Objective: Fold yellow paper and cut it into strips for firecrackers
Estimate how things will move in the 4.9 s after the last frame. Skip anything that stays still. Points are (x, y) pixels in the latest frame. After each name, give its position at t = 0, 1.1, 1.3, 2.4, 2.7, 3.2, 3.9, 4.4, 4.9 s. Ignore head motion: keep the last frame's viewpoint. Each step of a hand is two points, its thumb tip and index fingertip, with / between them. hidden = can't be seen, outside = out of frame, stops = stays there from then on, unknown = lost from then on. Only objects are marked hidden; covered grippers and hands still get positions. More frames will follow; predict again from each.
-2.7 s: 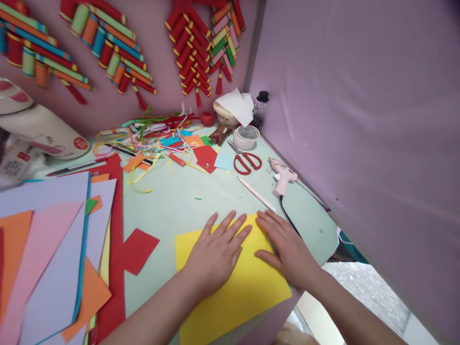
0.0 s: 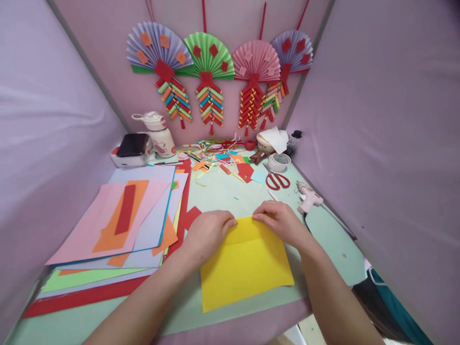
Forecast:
yellow paper sheet: (244, 263) (241, 257) (243, 255) (247, 262) (244, 255) (241, 255) (244, 268) stops
left hand: (233, 221)/(233, 226) (238, 214)/(241, 219) (237, 214)/(240, 219) (246, 215)/(248, 222) (236, 207)/(238, 213) (240, 209)/(239, 215) (248, 223)/(248, 231) stops
right hand: (255, 215)/(254, 220) (255, 213)/(255, 214) (256, 208)/(255, 211) (254, 210)/(258, 217) (257, 216)/(256, 221) (259, 218)/(261, 225) (255, 219)/(259, 224) (256, 217)/(257, 223) (253, 220)/(253, 224)

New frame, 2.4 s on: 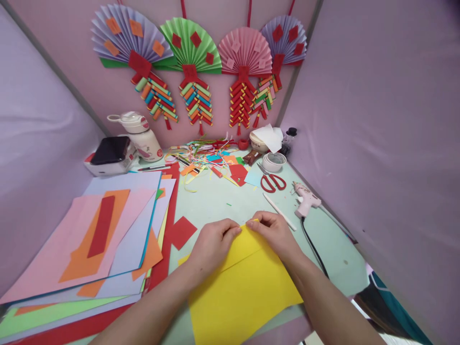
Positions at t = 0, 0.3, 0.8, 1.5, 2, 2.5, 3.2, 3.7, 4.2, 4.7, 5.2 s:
yellow paper sheet: (241, 286) (237, 277) (234, 277) (236, 294) (237, 296) (236, 298) (238, 303) (237, 299) (235, 297) (240, 297) (241, 295)
left hand: (238, 228)/(241, 235) (228, 218)/(230, 225) (231, 221)/(231, 228) (241, 237)/(241, 246) (240, 236)/(241, 246) (241, 238)/(241, 248) (242, 242)/(242, 251) (237, 241)/(238, 249) (234, 242)/(234, 251) (233, 243)/(232, 250) (231, 242)/(230, 249)
right hand: (248, 222)/(252, 229) (251, 229)/(251, 233) (253, 231)/(255, 239) (249, 233)/(253, 238) (250, 230)/(251, 237) (247, 234)/(247, 238) (247, 239)/(248, 242) (247, 235)/(249, 239) (248, 234)/(250, 237) (251, 231)/(253, 236) (253, 228)/(255, 232)

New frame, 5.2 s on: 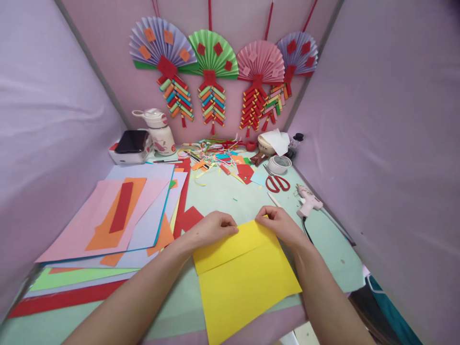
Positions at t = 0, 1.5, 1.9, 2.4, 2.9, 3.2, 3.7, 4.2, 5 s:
yellow paper sheet: (244, 276) (240, 282) (244, 284) (243, 267) (243, 265) (243, 268) (239, 243) (236, 277) (245, 324)
left hand: (237, 230)/(236, 236) (207, 241)/(203, 246) (206, 242)/(201, 246) (196, 233)/(201, 236) (201, 232)/(206, 235) (200, 231)/(205, 231) (204, 240)/(208, 233) (228, 259)/(228, 240) (213, 305)/(222, 315)
right hand: (258, 219)/(259, 223) (276, 229)/(278, 230) (276, 231)/(280, 231) (271, 222)/(271, 225) (268, 221)/(270, 226) (276, 220)/(274, 219) (284, 230)/(284, 213) (251, 241)/(247, 248) (278, 287)/(279, 306)

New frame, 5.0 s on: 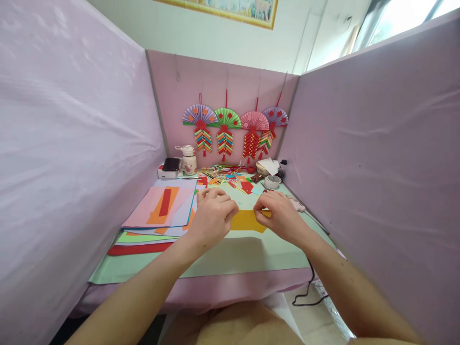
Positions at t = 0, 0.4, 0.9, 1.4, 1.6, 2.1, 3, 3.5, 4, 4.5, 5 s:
yellow paper sheet: (245, 220) (241, 223) (249, 228) (241, 221) (239, 219) (240, 220) (240, 224) (240, 224) (244, 224) (248, 224) (253, 238)
left hand: (233, 208)/(236, 216) (223, 204)/(222, 207) (215, 204)/(214, 193) (215, 206)/(214, 195) (219, 209)/(218, 199) (236, 210)/(237, 213) (231, 210)/(233, 216) (225, 209)/(227, 214) (230, 208)/(221, 213) (220, 206)/(225, 211) (213, 192)/(218, 193)
right hand: (260, 210)/(259, 215) (277, 203)/(275, 206) (281, 200)/(282, 204) (273, 209)/(273, 205) (256, 208)/(254, 208) (243, 208)/(244, 215) (245, 211)/(246, 218) (245, 210)/(246, 217) (249, 209)/(251, 217) (253, 209)/(255, 215) (257, 207)/(259, 211)

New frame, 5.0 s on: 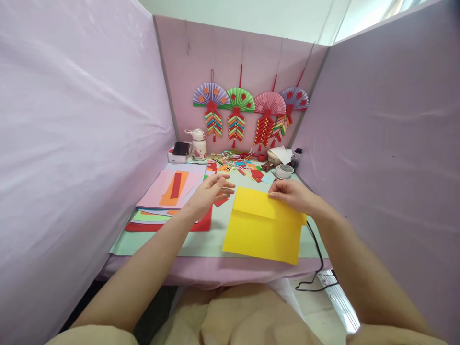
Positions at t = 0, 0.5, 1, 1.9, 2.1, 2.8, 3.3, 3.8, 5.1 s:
yellow paper sheet: (264, 225) (257, 224) (252, 224) (255, 221) (257, 221) (254, 221) (255, 220) (251, 213) (252, 215)
left hand: (225, 176)/(229, 178) (249, 218)/(250, 208) (249, 215)/(248, 204) (251, 215)/(239, 198) (255, 222)/(251, 207) (251, 220)/(238, 201) (239, 208)/(237, 200) (237, 198)/(232, 192) (230, 230)/(239, 226)
right hand: (270, 194)/(272, 199) (250, 200)/(249, 201) (249, 214)/(249, 203) unknown

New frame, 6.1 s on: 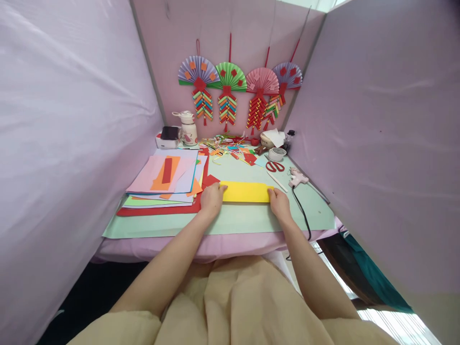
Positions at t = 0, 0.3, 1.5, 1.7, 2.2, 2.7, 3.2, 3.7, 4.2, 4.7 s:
left hand: (225, 187)/(221, 192) (224, 186)/(220, 188) (262, 205)/(250, 190) (262, 204)/(250, 190) (261, 204)/(250, 190) (261, 205)/(251, 191) (261, 205)/(251, 192) (257, 205)/(248, 191) (256, 205)/(242, 188) (255, 206)/(242, 188)
right hand: (271, 190)/(269, 198) (270, 189)/(268, 195) (266, 191)/(267, 196) (266, 191)/(268, 196) (266, 192)/(268, 196) (267, 192)/(269, 196) (267, 193)/(269, 196) (249, 195)/(245, 189) stops

